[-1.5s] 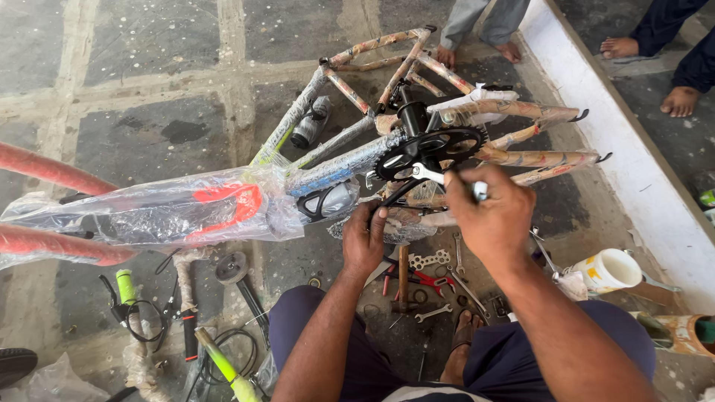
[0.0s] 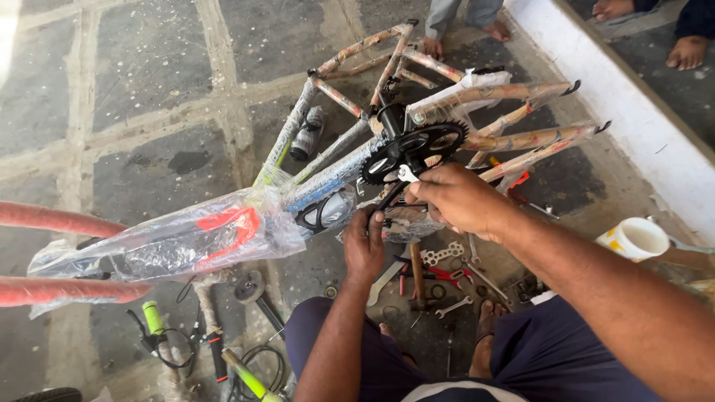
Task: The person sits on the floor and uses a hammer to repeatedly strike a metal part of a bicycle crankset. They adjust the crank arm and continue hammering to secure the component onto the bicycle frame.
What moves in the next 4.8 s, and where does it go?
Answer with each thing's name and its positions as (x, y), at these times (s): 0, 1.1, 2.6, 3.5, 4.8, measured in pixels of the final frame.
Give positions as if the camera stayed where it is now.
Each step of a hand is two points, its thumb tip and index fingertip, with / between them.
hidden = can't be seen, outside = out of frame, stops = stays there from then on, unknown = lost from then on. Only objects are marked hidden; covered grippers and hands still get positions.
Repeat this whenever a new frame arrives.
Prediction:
silver open-end wrench: (411, 176) (405, 215) (454, 179) (416, 177) hidden
wrapped bicycle frame with red fork: (324, 188) (329, 187) (327, 186) (328, 189) (348, 161)
left hand: (379, 212)/(377, 208) (380, 214)/(377, 211) (380, 214)/(376, 210) (381, 214)/(378, 211) (300, 253)/(289, 243)
right hand: (423, 194)/(421, 212) (410, 231)/(414, 221) (458, 180)/(477, 160) (418, 191)/(415, 205) (419, 259)/(418, 250)

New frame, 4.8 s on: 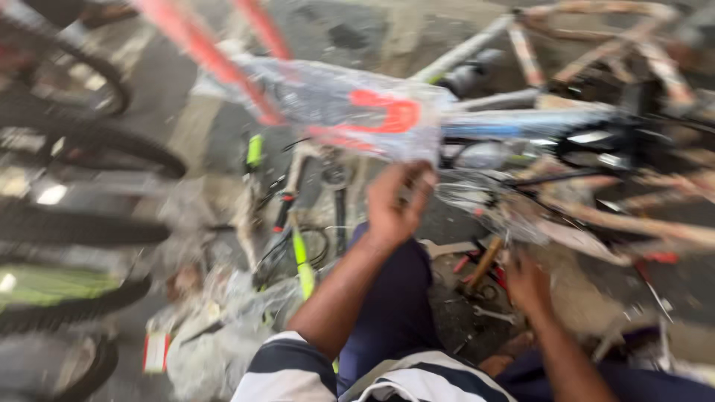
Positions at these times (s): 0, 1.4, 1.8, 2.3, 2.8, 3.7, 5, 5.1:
wooden-handled hammer: (483, 268) (505, 259) (475, 258) (435, 284) (552, 277) (588, 169) stops
wrapped bicycle frame with red fork: (503, 125) (426, 131) (462, 134) (452, 137) (516, 122) outside stops
black crankset with crank arm: (609, 151) (609, 151) (609, 143) (517, 154) (550, 142) (545, 140) outside outside
left hand: (421, 180)/(417, 165) (239, 47)/(198, 48) (476, 179)/(453, 154) (439, 188)/(428, 168) (461, 173)/(437, 161) (525, 218)/(495, 200) (647, 131)/(652, 114) (635, 119)/(632, 106)
right hand: (505, 258)/(508, 250) (478, 269)/(476, 267) (453, 269)/(456, 265) (437, 291)/(431, 290) (599, 305)/(572, 274) (615, 188)/(595, 155) stops

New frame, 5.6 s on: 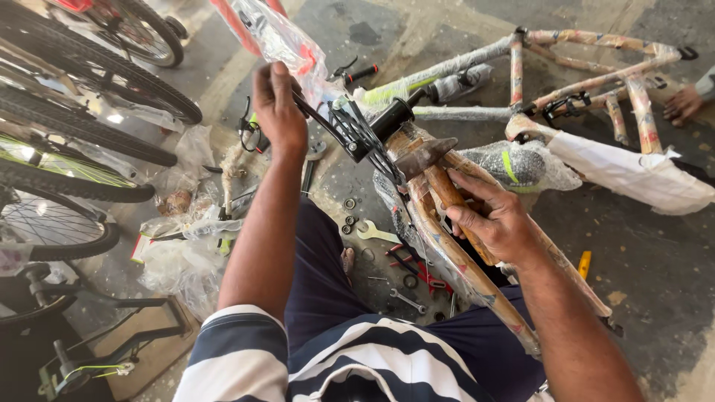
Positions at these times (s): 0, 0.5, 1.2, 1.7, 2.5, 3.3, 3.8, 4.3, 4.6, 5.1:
wooden-handled hammer: (441, 188) (442, 190) (446, 189) (445, 191) (489, 173) (456, 192) (456, 195) (451, 191) (453, 188) (459, 191)
black crankset with crank arm: (360, 140) (367, 145) (386, 165) (380, 148) (376, 151) (379, 150) (374, 146) (381, 149) (368, 133) (374, 142)
left hand: (278, 65)/(287, 69) (363, 191)/(390, 210) (390, 125)/(375, 123) (371, 98)/(363, 86) (371, 110)/(366, 94) (388, 135)/(363, 103) (321, 84)/(326, 84) (379, 195)/(402, 207) (380, 169)/(384, 171) (328, 58)/(326, 45)
right hand: (451, 214)/(448, 176) (450, 214)/(447, 175) (457, 208)/(448, 167) (457, 215)/(454, 168) (487, 191)/(485, 168) (465, 214)/(462, 171) (466, 220)/(461, 178) (460, 212)/(457, 172) (462, 209)/(458, 168) (465, 219)/(463, 173)

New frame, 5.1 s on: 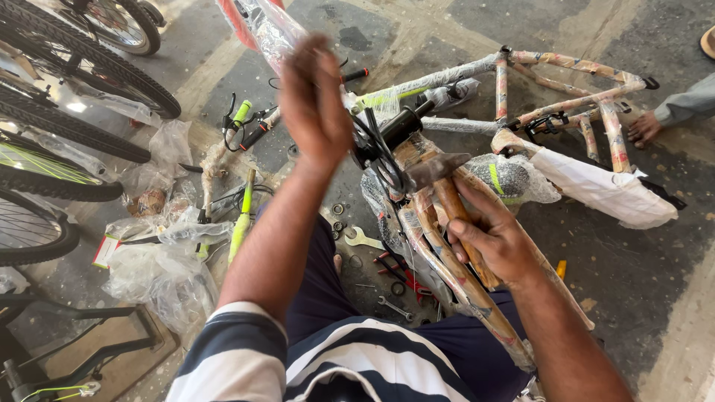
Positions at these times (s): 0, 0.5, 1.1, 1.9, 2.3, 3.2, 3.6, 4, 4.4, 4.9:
wooden-handled hammer: (450, 201) (483, 184) (594, 158) (435, 204) (433, 205) (427, 204) (433, 204) (461, 197) (455, 194) (514, 166)
black crankset with crank arm: (374, 151) (364, 157) (360, 161) (356, 156) (357, 156) (355, 156) (361, 154) (360, 150) (357, 153) (354, 155)
left hand: (331, 61)/(330, 47) (298, 53)/(284, 40) (292, 59)/(277, 46) (294, 62)/(290, 51) (299, 83)/(308, 73) (391, 254)/(395, 257) (315, 108)/(316, 109) (283, 35)/(308, 47) (270, 30)/(295, 40) (262, 34)/(287, 44)
right hand: (456, 229)/(454, 183) (489, 200)/(490, 165) (570, 169)/(569, 153) (450, 223)/(442, 183) (446, 226)/(440, 185) (437, 221)/(432, 181) (442, 223)/(437, 181) (475, 217)/(475, 173) (458, 212)/(456, 171) (518, 171)/(514, 167)

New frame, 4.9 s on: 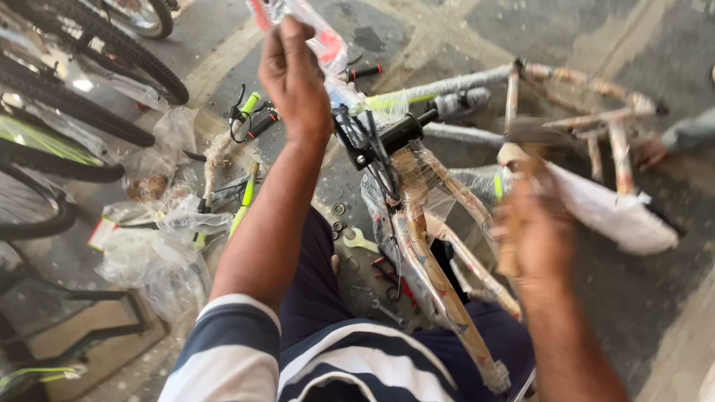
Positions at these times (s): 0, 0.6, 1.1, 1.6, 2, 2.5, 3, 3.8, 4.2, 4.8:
wooden-handled hammer: (527, 179) (553, 192) (435, 210) (435, 212) (435, 210) (434, 210) (436, 212) (537, 195) (554, 185) (466, 230)
left hand: (289, 26)/(312, 38) (287, 28)/(310, 39) (293, 38)/(316, 51) (303, 53)/(315, 51) (296, 56)/(310, 55) (351, 191)/(377, 210) (327, 130)/(358, 115) (293, 36)/(316, 60) (290, 43)/(310, 66) (286, 38)/(305, 62)
right hand: (531, 184)/(527, 179) (571, 183)/(551, 185) (444, 233)/(444, 189) (443, 234)/(442, 189) (443, 232)/(442, 189) (443, 231)/(441, 188) (446, 233)/(444, 190) (540, 207)/(543, 164) (560, 192)/(549, 173) (476, 204)/(479, 188)

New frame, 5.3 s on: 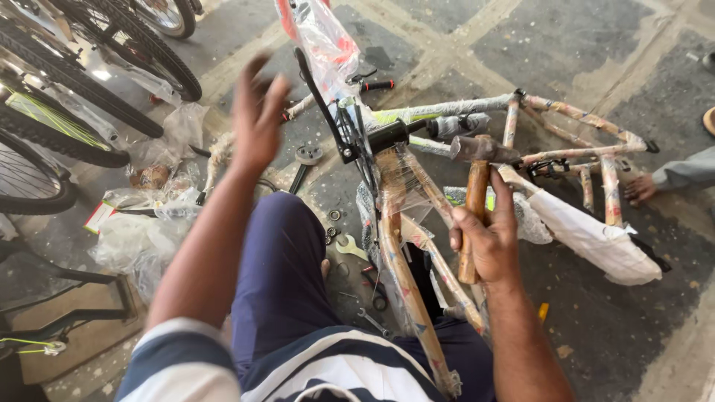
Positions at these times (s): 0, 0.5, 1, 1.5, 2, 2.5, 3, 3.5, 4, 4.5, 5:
wooden-handled hammer: (477, 190) (460, 195) (486, 194) (449, 317) outside outside outside outside outside outside (468, 255)
wrapped bicycle frame with red fork: (378, 143) (378, 143) (378, 143) (378, 143) (378, 143) (421, 206) (427, 222) (430, 219) (415, 201) (439, 194) (426, 181)
black crankset with crank arm: (355, 147) (355, 147) (355, 147) (355, 147) (355, 147) hidden hidden hidden (392, 193) (425, 204) (411, 187)
left hand: (275, 88)/(267, 66) (282, 295)/(276, 298) (283, 267)/(281, 268) (269, 172)/(269, 165) (353, 330)/(362, 310) outside/(517, 360) (462, 352)/(483, 346) (473, 370)/(489, 358) (462, 398)/(502, 363) (476, 398)/(503, 378) (342, 150)/(338, 124)
right hand: (458, 214)/(489, 171) (439, 226)/(472, 172) (460, 230)/(487, 185) (444, 279)/(469, 260) outside outside outside outside outside outside/(601, 401) (467, 279)/(479, 235)

